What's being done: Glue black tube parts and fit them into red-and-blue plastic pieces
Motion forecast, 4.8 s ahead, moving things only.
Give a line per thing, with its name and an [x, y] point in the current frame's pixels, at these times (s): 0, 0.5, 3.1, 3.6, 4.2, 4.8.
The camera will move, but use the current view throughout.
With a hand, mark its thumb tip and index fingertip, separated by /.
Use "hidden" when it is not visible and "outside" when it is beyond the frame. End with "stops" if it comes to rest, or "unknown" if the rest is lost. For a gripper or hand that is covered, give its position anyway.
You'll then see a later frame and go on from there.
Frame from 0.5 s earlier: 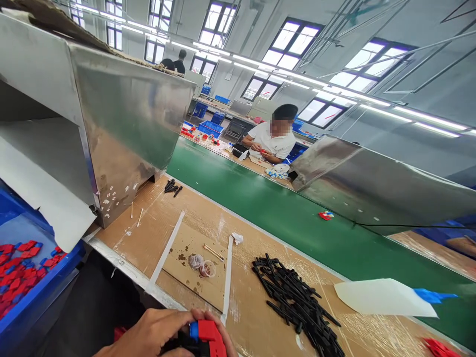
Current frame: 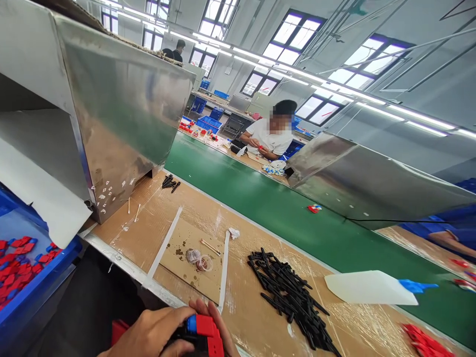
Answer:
black tube part: [186, 336] [189, 313] hidden hidden hidden hidden
red-and-blue plastic piece: [206, 330] [198, 310] hidden hidden hidden hidden
black tube part: hidden hidden [322, 321] [358, 346] [185, 294] [186, 282]
left hand: [188, 346]/[201, 325] [194, 318]/[178, 346] unknown

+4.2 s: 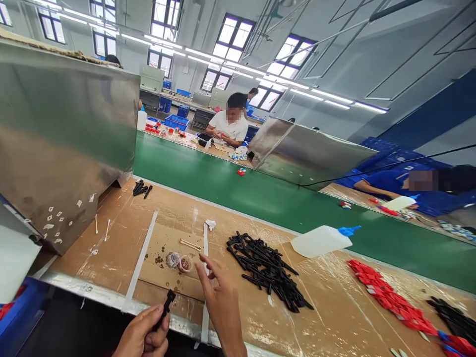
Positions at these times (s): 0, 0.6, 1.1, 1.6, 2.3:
black tube part: [164, 310] [164, 296] stops
cotton swab glue applicator: [189, 264] [189, 260] [194, 263] [181, 281] [174, 282]
left hand: [160, 305]/[164, 327] [163, 286]/[168, 305] [166, 285]/[170, 304] [166, 284]/[170, 305] [165, 289]/[169, 311]
right hand: [198, 268]/[197, 257] [194, 261]/[193, 257] [201, 266]/[201, 261] [189, 287]/[186, 279] [182, 289]/[178, 278]

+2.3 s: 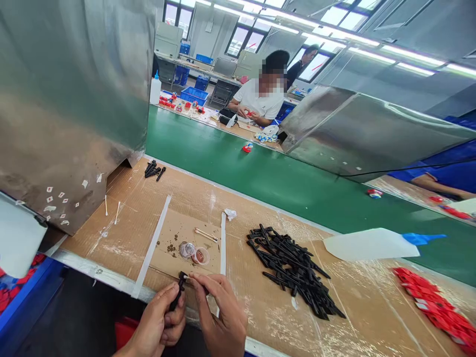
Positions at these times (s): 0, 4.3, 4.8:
red-and-blue plastic piece: hidden [161, 309] [148, 307]
cotton swab glue applicator: [188, 277] [205, 263] [205, 263]
left hand: [177, 283]/[181, 304] [156, 317]/[163, 300] [140, 301]/[152, 290]

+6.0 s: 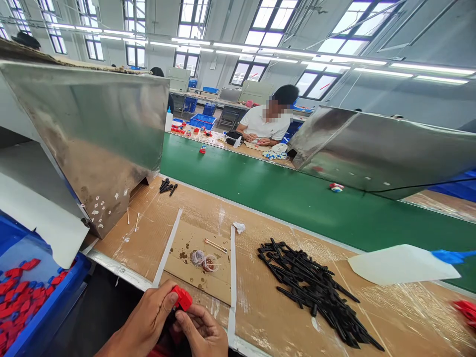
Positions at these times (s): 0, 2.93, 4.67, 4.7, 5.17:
black tube part: [176, 315] outside hidden hidden hidden
red-and-blue plastic piece: [181, 298] outside hidden hidden hidden
black tube part: hidden hidden [266, 340] [245, 343] [190, 300]
right hand: [180, 310]/[181, 310] outside outside/[298, 343] outside/[276, 340] [227, 272]/[228, 263]

